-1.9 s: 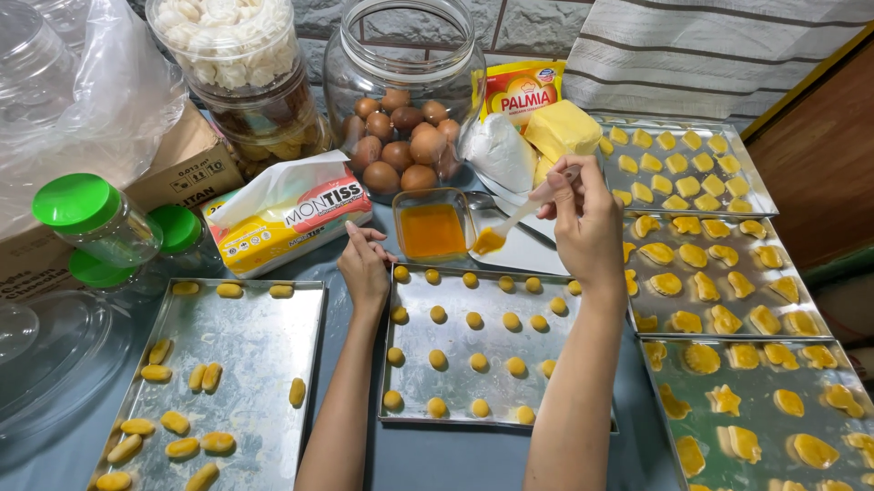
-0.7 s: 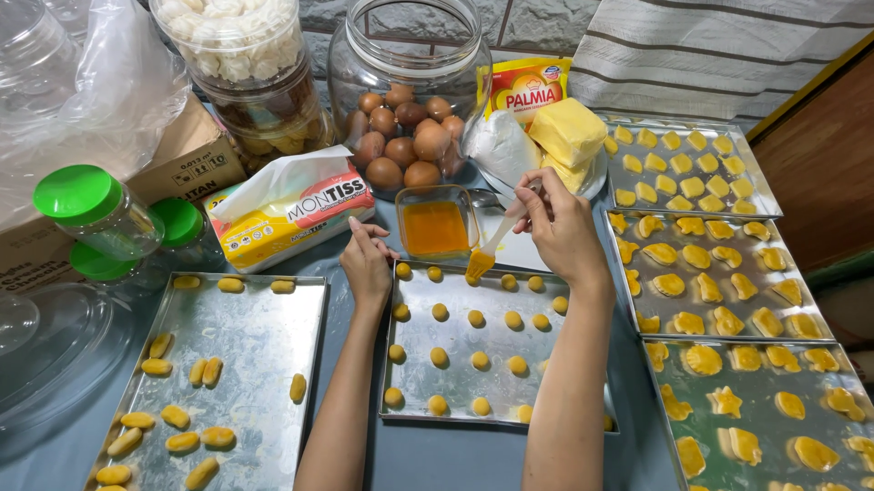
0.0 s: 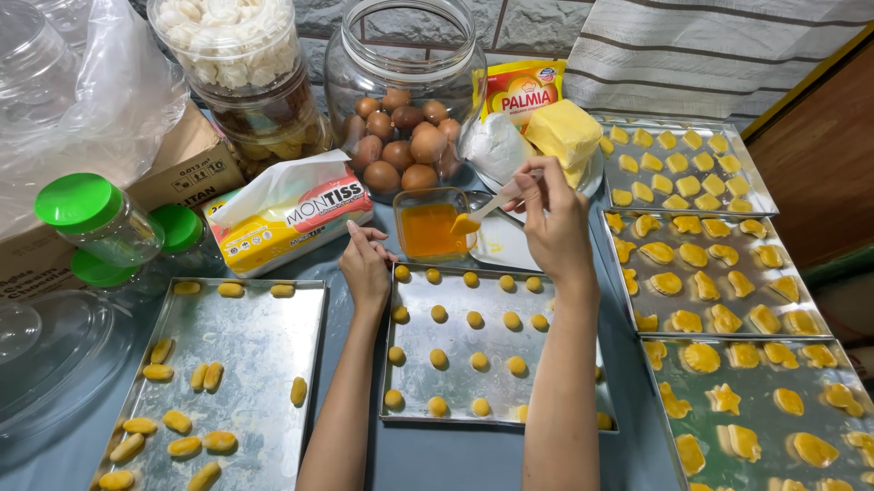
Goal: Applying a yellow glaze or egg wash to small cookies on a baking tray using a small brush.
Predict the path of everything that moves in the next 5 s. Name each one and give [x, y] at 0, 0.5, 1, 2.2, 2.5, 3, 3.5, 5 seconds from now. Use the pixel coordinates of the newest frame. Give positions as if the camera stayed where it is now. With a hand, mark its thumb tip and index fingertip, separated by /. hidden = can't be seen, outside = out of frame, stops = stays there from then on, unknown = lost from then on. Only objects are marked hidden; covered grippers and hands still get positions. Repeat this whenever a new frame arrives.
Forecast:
small pastry brush with clear handle: [494, 203] [544, 209] [544, 248] [546, 240] [542, 247] [544, 244] [543, 247] [551, 242]
right hand: [523, 174]/[516, 181] [601, 176]/[590, 185] [567, 204]/[555, 218] [568, 198]/[556, 208] [565, 205]/[553, 216] [565, 205]/[552, 214] [560, 207]/[546, 217] [570, 203]/[557, 212]

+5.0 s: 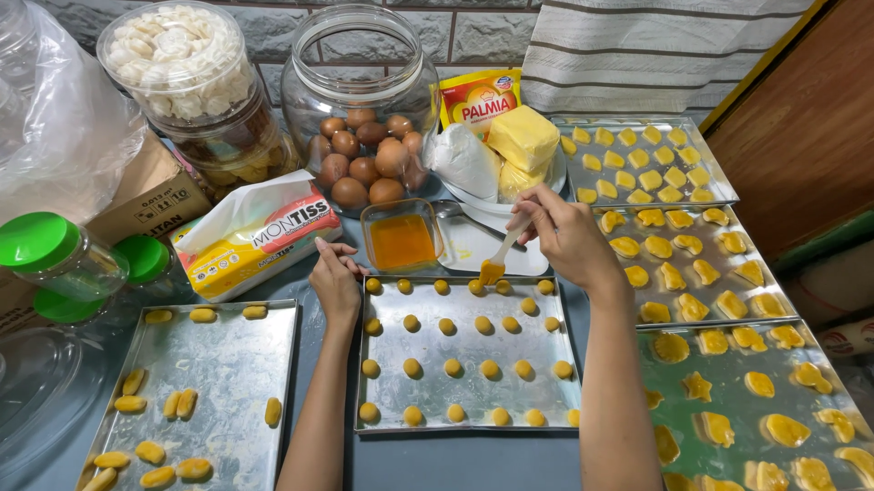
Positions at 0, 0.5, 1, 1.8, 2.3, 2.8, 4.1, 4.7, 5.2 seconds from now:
small pastry brush with clear handle: [508, 243] [501, 245] [499, 248] [510, 239] [452, 231] [452, 230] [499, 245] [466, 216] [474, 218]
right hand: [522, 203]/[512, 213] [514, 207]/[503, 218] [510, 210]/[500, 221] [529, 191]/[520, 203] [470, 209]/[462, 215] [470, 210]/[462, 218] [514, 195]/[503, 209] [501, 192]/[487, 202] [511, 189]/[498, 201]

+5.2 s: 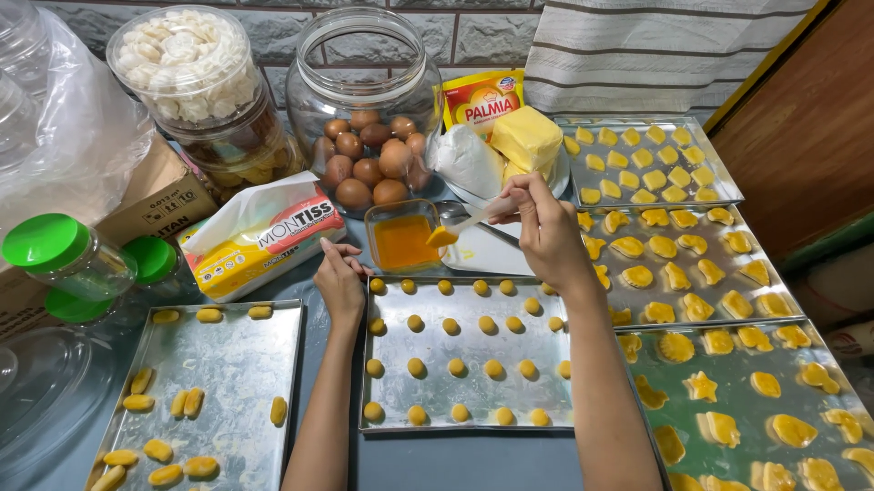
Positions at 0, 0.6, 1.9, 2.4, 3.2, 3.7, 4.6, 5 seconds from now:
small pastry brush with clear handle: [477, 218] [516, 244] [512, 244] [507, 247] [498, 239] [492, 241] [505, 244] [509, 242]
right hand: [513, 189]/[501, 201] [546, 190]/[528, 210] [536, 190]/[522, 208] [527, 195]/[515, 212] [519, 196]/[507, 211] [507, 200]/[496, 211] [508, 210]/[503, 220] [519, 205]/[512, 215]

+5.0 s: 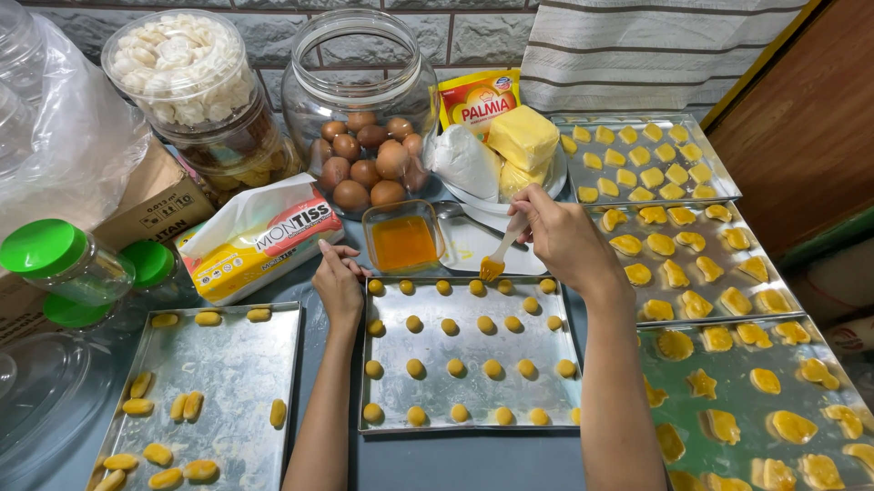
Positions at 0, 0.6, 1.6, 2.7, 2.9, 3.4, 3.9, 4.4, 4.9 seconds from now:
small pastry brush with clear handle: [507, 241] [479, 206] [454, 227] [538, 243] stops
right hand: [516, 205]/[509, 215] [518, 184]/[502, 194] [465, 211]/[465, 215] [552, 193]/[557, 206] [561, 188]/[563, 202] [559, 192]/[562, 205] stops

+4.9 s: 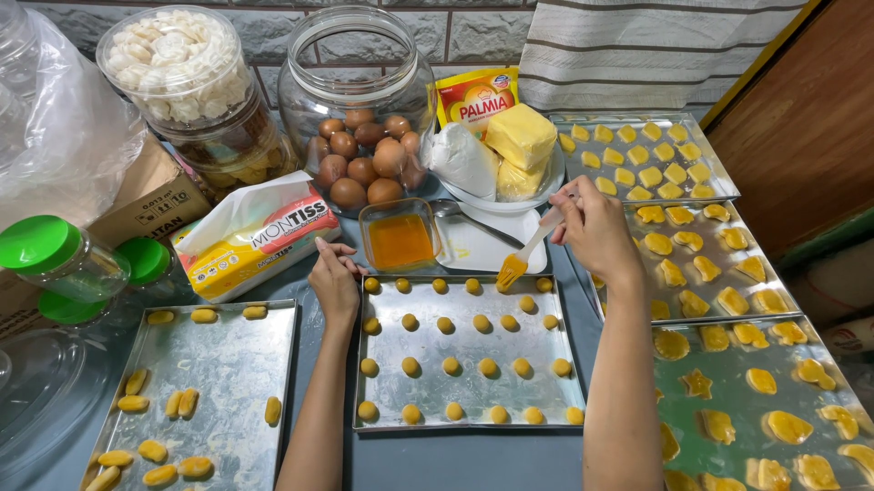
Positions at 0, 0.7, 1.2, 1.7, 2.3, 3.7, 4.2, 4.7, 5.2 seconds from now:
small pastry brush with clear handle: [534, 241] [540, 235] [504, 208] [446, 228] [459, 231] [530, 235] [528, 241] [531, 241] [536, 241]
right hand: [555, 192]/[557, 206] [561, 187]/[560, 201] [544, 174]/[533, 186] [457, 205]/[456, 213] [470, 203]/[469, 214] [548, 187]/[542, 204] [542, 193]/[537, 209] [549, 192]/[545, 209] [554, 192]/[550, 210]

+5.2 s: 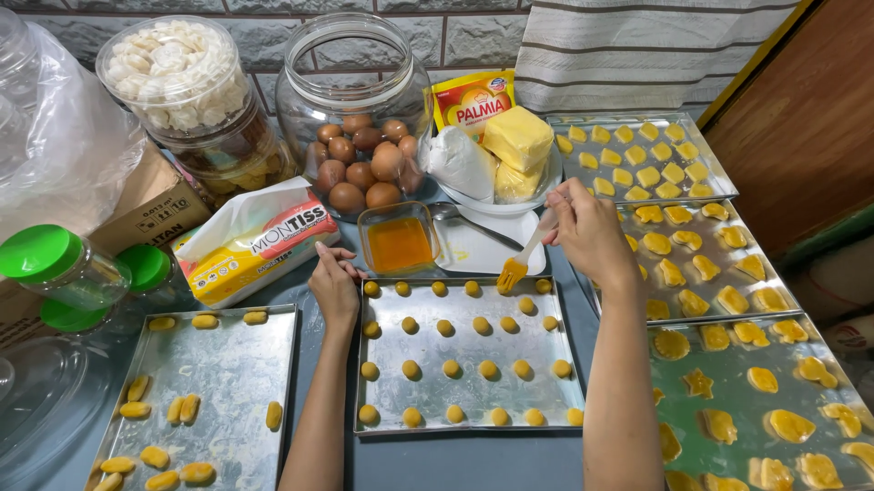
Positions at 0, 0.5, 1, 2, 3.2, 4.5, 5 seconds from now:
small pastry brush with clear handle: [534, 243] [534, 236] [453, 226] [545, 236] [535, 244] [521, 213] [577, 243]
right hand: [552, 194]/[547, 211] [556, 187]/[549, 206] [480, 195]/[473, 209] [586, 182]/[577, 197] [547, 198]/[545, 213] [566, 172]/[554, 188] [603, 188]/[595, 202]

